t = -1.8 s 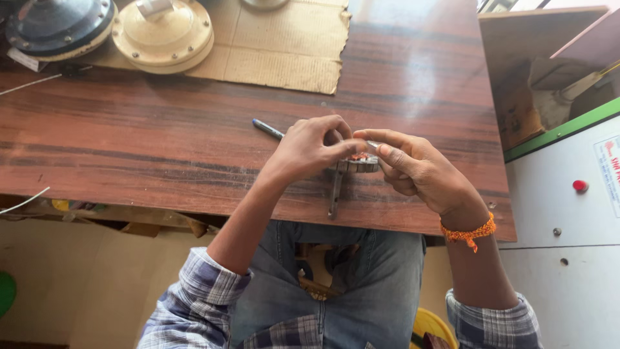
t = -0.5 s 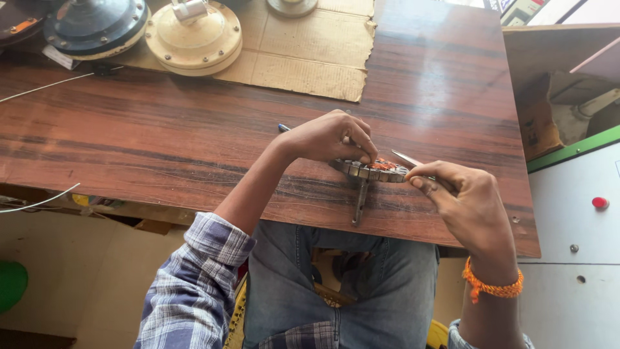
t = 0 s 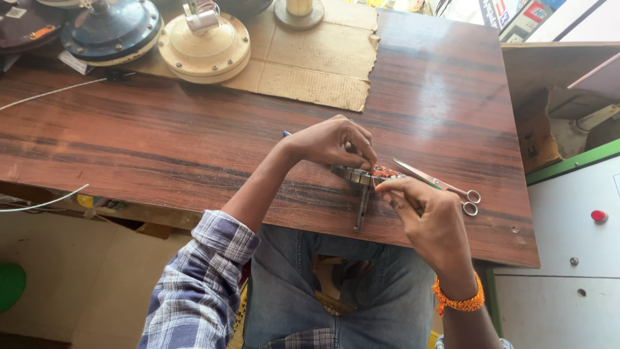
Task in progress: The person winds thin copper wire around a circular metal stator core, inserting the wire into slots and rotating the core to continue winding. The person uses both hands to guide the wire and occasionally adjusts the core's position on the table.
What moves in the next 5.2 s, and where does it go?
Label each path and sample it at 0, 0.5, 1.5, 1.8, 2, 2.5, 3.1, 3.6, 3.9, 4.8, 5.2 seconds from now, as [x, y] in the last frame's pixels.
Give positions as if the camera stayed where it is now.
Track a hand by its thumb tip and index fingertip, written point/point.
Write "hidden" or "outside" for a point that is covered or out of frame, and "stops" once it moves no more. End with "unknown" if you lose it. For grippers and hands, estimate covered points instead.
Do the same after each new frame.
round metal stator core with shaft: [366, 176] [369, 177] [376, 179] [379, 178] [388, 180] [381, 179] stops
thin copper wire: [374, 184] [361, 193] [369, 197] [383, 195] [392, 198] [385, 198] [399, 206] [393, 208] [387, 215] [391, 212] [399, 188]
left hand: [368, 170]/[379, 165] [365, 171]/[378, 169] [360, 184]/[378, 170] [370, 186]/[385, 159] [383, 204]/[394, 163] [367, 186]/[379, 170] [371, 186]/[382, 164] [368, 184]/[381, 166] [370, 189]/[383, 162] [375, 189]/[383, 165] [376, 190]/[384, 165]
right hand: [390, 195]/[381, 184] [383, 213]/[363, 192] [385, 210]/[375, 195] [396, 208]/[386, 190] [395, 207]/[388, 193] [391, 202]/[390, 194] [409, 207]/[402, 208] [399, 219]/[397, 211] [393, 223]/[390, 218] [397, 219]/[391, 218] [422, 199]/[403, 191]

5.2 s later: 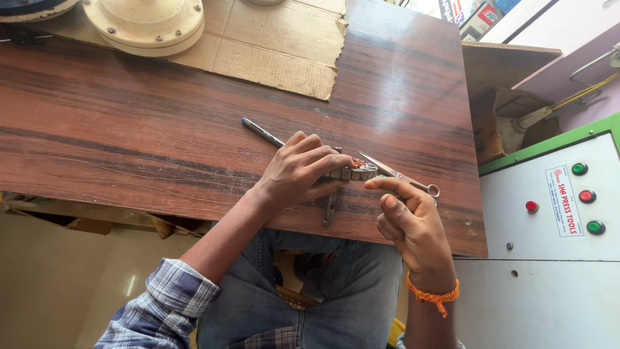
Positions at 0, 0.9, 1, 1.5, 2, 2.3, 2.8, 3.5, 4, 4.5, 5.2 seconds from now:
round metal stator core with shaft: [349, 172] [351, 170] [350, 169] [340, 170] [342, 170] [343, 170] [361, 173] [353, 172] [351, 170] [349, 168] [349, 166]
thin copper wire: [366, 184] [370, 147] [364, 142] [366, 174] [333, 191] [344, 195] [350, 193] [373, 187] [364, 143] [363, 165] [348, 188]
left hand: [343, 185]/[351, 159] [349, 184]/[352, 157] [355, 185]/[351, 152] [344, 156]/[355, 151] [338, 159]/[351, 154] [340, 161]/[354, 155] [356, 190]/[371, 161] [345, 185]/[354, 162] [355, 183]/[355, 158] [356, 151]/[362, 148] [340, 156]/[348, 152]
right hand: [390, 196]/[370, 187] [403, 166]/[373, 147] [394, 156]/[366, 141] [384, 176]/[368, 177] [336, 202]/[334, 195] [353, 208]/[345, 196] [365, 206]/[356, 189] [391, 193]/[376, 188] [397, 151]/[369, 142] [380, 170]/[365, 166] [350, 192]/[351, 183]

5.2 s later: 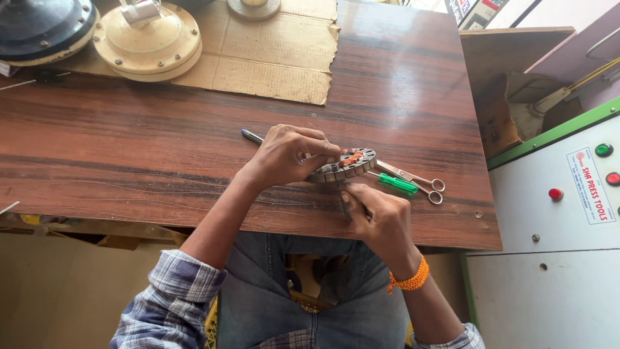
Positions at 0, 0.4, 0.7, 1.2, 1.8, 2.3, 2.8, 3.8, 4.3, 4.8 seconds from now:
round metal stator core with shaft: [343, 167] [353, 165] [349, 172] [342, 175] [339, 172] [334, 172] [331, 173] [344, 176] stops
thin copper wire: [343, 189] [349, 198] [365, 199] [364, 200] [347, 153] [362, 174] [320, 190] [367, 209] [361, 160] [347, 136]
left hand: [333, 159]/[341, 154] [359, 185]/[359, 145] [353, 184]/[364, 161] [338, 185]/[342, 158] [346, 185]/[343, 153] [331, 160]/[341, 152] [326, 162]/[338, 156] [338, 190]/[347, 164] [332, 189]/[341, 166] [349, 161]/[342, 138]
right hand: [344, 192]/[344, 184] [353, 205]/[351, 193] [369, 203]/[366, 197] [373, 206]/[367, 200] [372, 165]/[352, 154] [370, 172]/[365, 173] [319, 198]/[320, 188] [372, 216]/[369, 208] [367, 158]/[363, 157] [353, 132]/[354, 131]

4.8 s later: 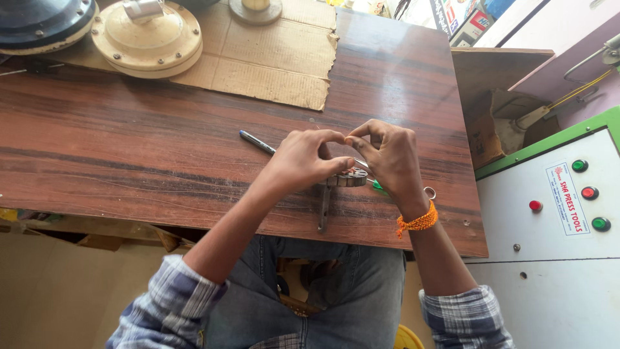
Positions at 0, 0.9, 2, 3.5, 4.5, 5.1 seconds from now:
round metal stator core with shaft: [341, 178] [322, 177] [336, 180] [326, 177] [343, 179] [334, 181]
thin copper wire: [346, 142] [326, 184] [353, 183] [337, 184] [364, 191] [350, 171]
left hand: [347, 165]/[340, 143] [326, 169]/[336, 164] [336, 194]/[344, 168] [326, 168]/[337, 161] [341, 192]/[349, 169] [326, 192]/[340, 164]
right hand: [352, 138]/[353, 137] [328, 188]/[328, 180] [358, 181]/[360, 180] [343, 187]/[343, 184] [369, 193]/[371, 191] [356, 170]/[359, 168]

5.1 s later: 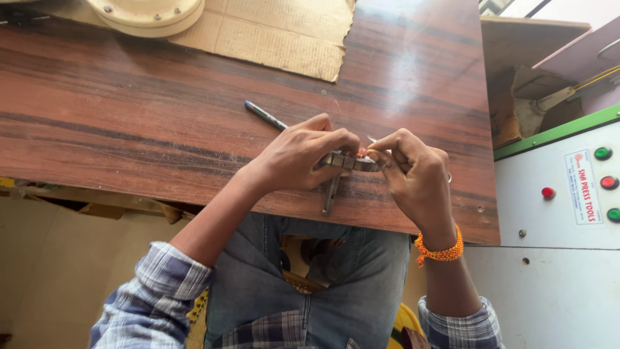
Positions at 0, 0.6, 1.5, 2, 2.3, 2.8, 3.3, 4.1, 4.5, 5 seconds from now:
thin copper wire: [367, 151] [359, 132] [340, 170] [336, 185] [358, 196] [378, 167] [361, 127] [344, 171] [329, 180] [392, 187]
left hand: [339, 173]/[356, 144] [360, 142]/[360, 123] [339, 150]/[351, 144] [349, 162]/[363, 143] [342, 175]/[361, 145] [345, 172]/[354, 142] [363, 145]/[359, 131] [344, 148]/[356, 142] [342, 151]/[352, 144] [352, 175]/[363, 149]
right hand: [374, 150]/[377, 149] [362, 128]/[369, 125] [344, 177]/[342, 172] [347, 193]/[340, 186] [363, 195]/[364, 195] [386, 165]/[391, 167] [362, 123]/[374, 122] [346, 175]/[349, 171] [335, 186]/[332, 182] [398, 188]/[398, 186]

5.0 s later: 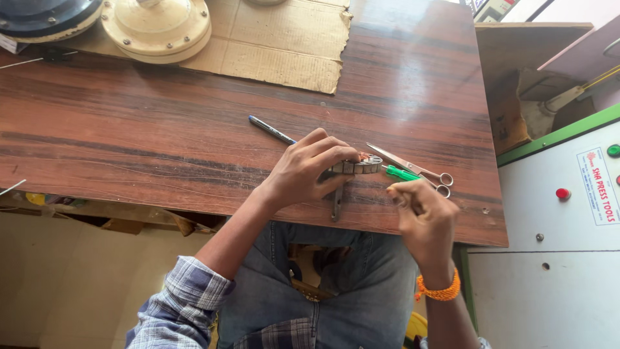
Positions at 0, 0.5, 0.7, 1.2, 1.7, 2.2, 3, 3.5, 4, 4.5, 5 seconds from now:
round metal stator core with shaft: [353, 166] [350, 166] [352, 163] [342, 164] [342, 163] [345, 165] [353, 166] [354, 165] [352, 164] [338, 164] [352, 163]
thin copper wire: [388, 189] [373, 169] [367, 145] [367, 163] [337, 175] [344, 180] [382, 183] [366, 144] [357, 135] [349, 178] [344, 195]
left hand: [349, 179]/[357, 153] [347, 178]/[356, 152] [361, 172]/[354, 149] [342, 153]/[352, 146] [339, 155]/[351, 150] [339, 155]/[352, 151] [349, 180]/[357, 154] [349, 182]/[353, 153] [362, 145]/[361, 137] [338, 153]/[351, 146] [352, 158]/[356, 143]
right hand: [394, 190]/[393, 187] [377, 165]/[384, 164] [372, 140]/[378, 141] [376, 162]/[372, 163] [344, 180]/[341, 172] [353, 186]/[349, 178] [387, 184]/[387, 178] [371, 142]/[372, 141] [360, 131]/[367, 128] [355, 182]/[355, 176] [351, 207]/[346, 201]

